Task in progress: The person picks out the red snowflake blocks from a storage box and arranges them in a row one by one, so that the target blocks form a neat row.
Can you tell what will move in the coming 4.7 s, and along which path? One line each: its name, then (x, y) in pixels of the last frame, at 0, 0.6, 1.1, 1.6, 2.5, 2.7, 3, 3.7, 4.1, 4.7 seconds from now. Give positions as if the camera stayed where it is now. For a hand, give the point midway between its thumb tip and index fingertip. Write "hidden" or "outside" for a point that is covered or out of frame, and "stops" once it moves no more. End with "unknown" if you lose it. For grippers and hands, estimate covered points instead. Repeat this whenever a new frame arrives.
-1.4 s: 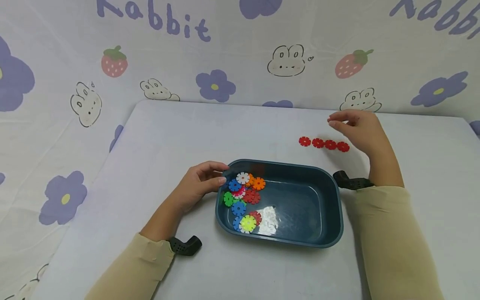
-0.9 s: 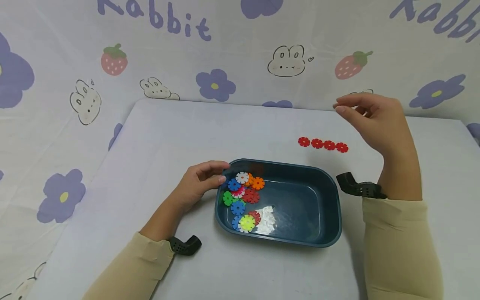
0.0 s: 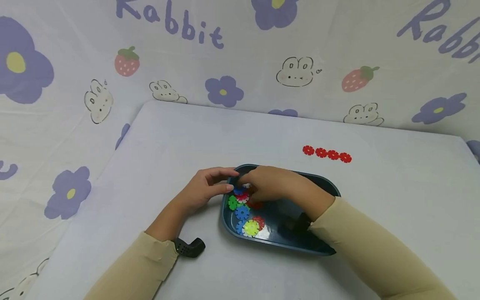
red snowflake block: hidden hidden (240, 187) (265, 166) (343, 136) (357, 133) (371, 136) (367, 149) (360, 158) (361, 159)
right hand: (245, 192) (245, 193) (245, 188) (263, 166) (331, 135) (345, 132) (357, 134) (356, 150) (353, 158) (356, 160)

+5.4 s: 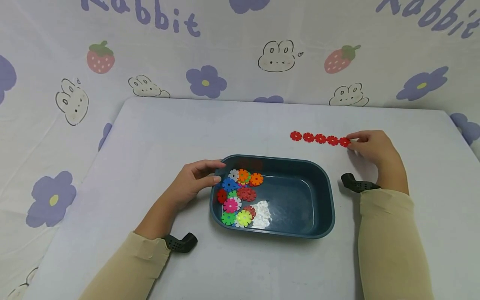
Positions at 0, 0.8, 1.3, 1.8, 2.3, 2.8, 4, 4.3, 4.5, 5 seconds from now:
red snowflake block: (222, 196) (222, 196) (222, 196) (222, 196) (222, 196) (225, 191) (239, 167) (250, 162) (253, 161) (287, 141)
right hand: (342, 143) (342, 138) (320, 115) (247, 166) (228, 192) (231, 188) (240, 169) (249, 163) (254, 162) (283, 145)

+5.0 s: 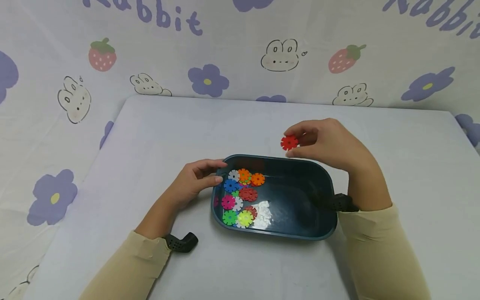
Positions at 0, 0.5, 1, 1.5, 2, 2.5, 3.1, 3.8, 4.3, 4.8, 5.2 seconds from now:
red snowflake block: (289, 142) (347, 123) (364, 137) (360, 143) (359, 143) (357, 142) (352, 142) stops
right hand: (286, 146) (337, 125) (354, 136) (353, 142) (352, 143) (352, 144) (346, 143) (324, 118) (252, 169) (244, 190) (246, 191)

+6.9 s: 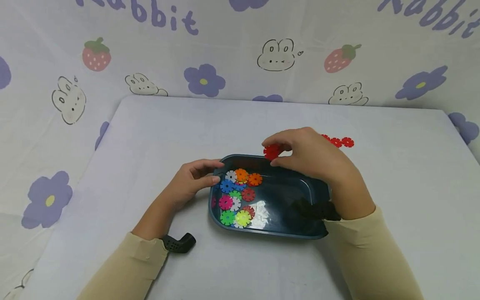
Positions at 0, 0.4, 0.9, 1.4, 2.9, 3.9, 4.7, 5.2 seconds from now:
red snowflake block: (271, 152) (327, 121) (365, 128) (362, 142) stops
right hand: (270, 154) (319, 126) (355, 126) (352, 140) (353, 129) (264, 156) (248, 194) (252, 195)

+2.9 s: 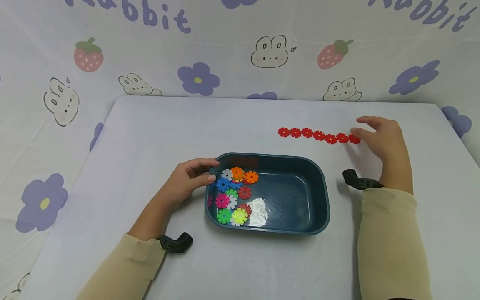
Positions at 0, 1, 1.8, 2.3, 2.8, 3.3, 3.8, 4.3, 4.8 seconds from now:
red snowflake block: (245, 193) (245, 193) (245, 193) (244, 194) (242, 175) (265, 157) (314, 125) (368, 116) (375, 133)
right hand: (348, 125) (258, 153) (244, 191) (248, 193) (242, 177) (264, 158) (308, 127) (359, 118) (365, 134)

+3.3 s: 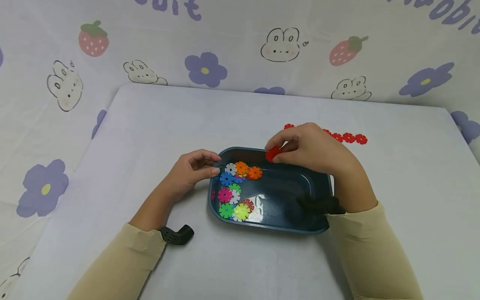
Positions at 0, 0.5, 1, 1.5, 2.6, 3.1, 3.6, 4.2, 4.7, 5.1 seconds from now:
red snowflake block: (273, 154) (326, 123) (381, 116) (385, 134) (375, 139) stops
right hand: (271, 155) (318, 125) (369, 118) (373, 134) (367, 140) (367, 140) (371, 131) (298, 133) (251, 191) (248, 204)

